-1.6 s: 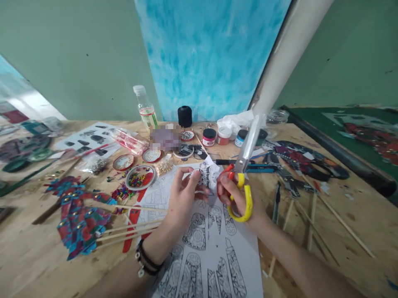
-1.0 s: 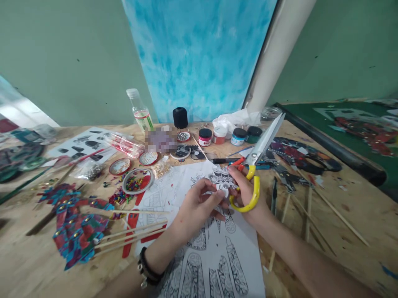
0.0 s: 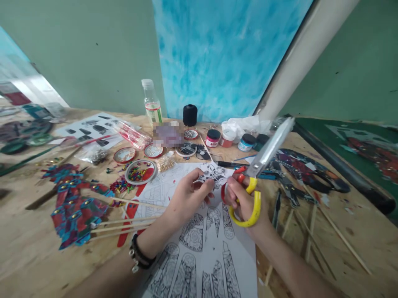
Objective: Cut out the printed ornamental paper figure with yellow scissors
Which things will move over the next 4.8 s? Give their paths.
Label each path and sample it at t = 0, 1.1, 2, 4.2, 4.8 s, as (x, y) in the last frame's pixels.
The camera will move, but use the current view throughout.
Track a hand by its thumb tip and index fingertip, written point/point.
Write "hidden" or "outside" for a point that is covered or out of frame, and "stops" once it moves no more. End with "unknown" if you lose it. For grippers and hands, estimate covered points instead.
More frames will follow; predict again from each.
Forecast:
scissors with yellow and red handles: hidden (234, 178) (231, 187) (236, 189) (236, 188)
printed ornamental paper figure: (213, 175) (201, 109) (225, 109) (237, 119) (238, 121)
left hand: (218, 179)/(208, 184) (211, 116)/(215, 140) (229, 122)/(218, 141) (239, 136)/(230, 152) (239, 137)/(229, 154)

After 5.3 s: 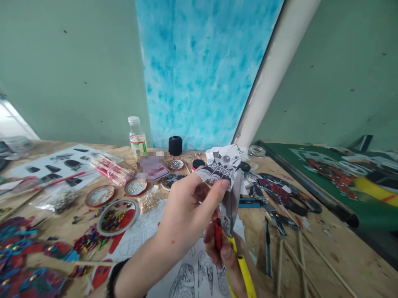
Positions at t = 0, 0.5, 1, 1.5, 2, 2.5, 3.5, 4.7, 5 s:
scissors with yellow and red handles: (229, 229) (229, 229) (230, 230) (230, 230) (230, 231) (230, 231) (220, 232) (230, 238) (230, 238)
printed ornamental paper figure: (222, 167) (222, 167) (224, 169) (224, 169) (224, 169) (224, 169) (210, 176) (251, 208) (257, 207)
left hand: (225, 182)/(217, 200) (226, 183)/(215, 206) (228, 185)/(217, 207) (229, 184)/(221, 205) (228, 183)/(221, 204) (229, 184)/(220, 207) (211, 170)/(207, 165) (237, 193)/(227, 201) (241, 195)/(230, 204)
right hand: (211, 239)/(201, 237) (225, 242)/(206, 245) (223, 241)/(207, 246) (221, 248)/(206, 248) (221, 244)/(204, 249) (215, 246)/(202, 250) (213, 252)/(203, 258) (220, 258)/(205, 252) unknown

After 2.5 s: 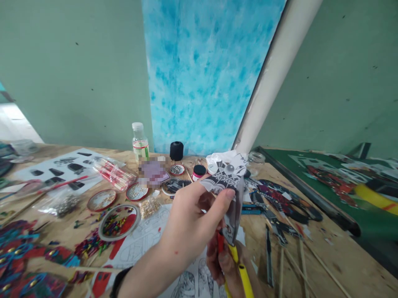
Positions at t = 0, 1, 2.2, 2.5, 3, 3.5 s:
scissors with yellow and red handles: (231, 238) (221, 239) (231, 244) stops
printed ornamental paper figure: (226, 175) (213, 183) (252, 214) (257, 213) (253, 218) (254, 226)
left hand: (230, 190)/(222, 213) (214, 177)/(210, 171) (238, 199)/(229, 207) (242, 201)/(232, 210) (233, 198)/(224, 217) (233, 207)/(224, 222)
right hand: (216, 252)/(204, 257) (215, 258)/(204, 265) (222, 264)/(206, 258) unknown

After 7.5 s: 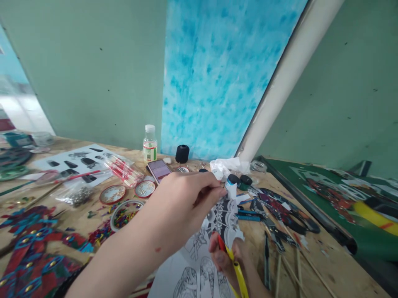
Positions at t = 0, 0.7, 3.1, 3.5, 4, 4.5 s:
printed ornamental paper figure: (225, 217) (229, 215) (228, 219) (229, 222) (233, 224) (230, 225)
left hand: (220, 190)/(215, 206) (220, 189)/(216, 202) (214, 197)/(203, 216) (214, 200)/(205, 218) (217, 202)/(211, 219) (217, 201)/(212, 214)

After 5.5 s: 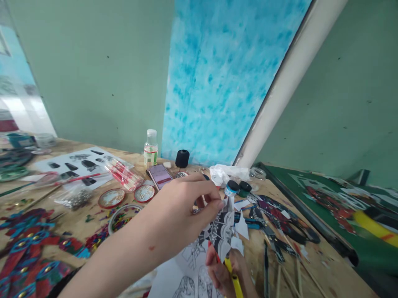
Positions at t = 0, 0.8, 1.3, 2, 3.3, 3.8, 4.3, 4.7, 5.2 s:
scissors with yellow and red handles: (224, 254) (224, 247) (223, 247) (224, 247) (199, 247) stops
printed ornamental paper figure: (221, 228) (208, 207) (207, 207) (208, 206) (198, 230) (202, 230) (206, 239) (201, 224) (204, 225)
left hand: (217, 202)/(218, 214) (217, 195)/(219, 207) (216, 197)/(218, 207) (217, 198)/(218, 204) (193, 214)/(192, 211) (195, 222)/(195, 222) (207, 243)/(202, 249) (199, 227)/(199, 223) (200, 233)/(201, 230)
right hand: (211, 263)/(205, 271) (215, 261)/(205, 269) (211, 267)/(200, 265) (217, 263)/(206, 267) (206, 252)/(206, 235) (215, 236)/(211, 233) (218, 234)/(217, 233) (221, 231)/(217, 222) (212, 236)/(211, 239)

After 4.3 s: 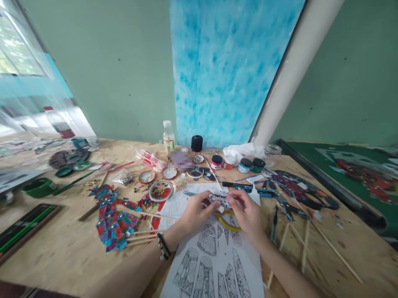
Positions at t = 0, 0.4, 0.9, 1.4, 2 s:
printed ornamental paper figure: (219, 199) (215, 191) (217, 191) (214, 191) (213, 190)
left hand: (220, 202)/(216, 206) (213, 192)/(213, 191) (214, 196)/(216, 196) (213, 194)/(212, 192) (211, 194)/(209, 191)

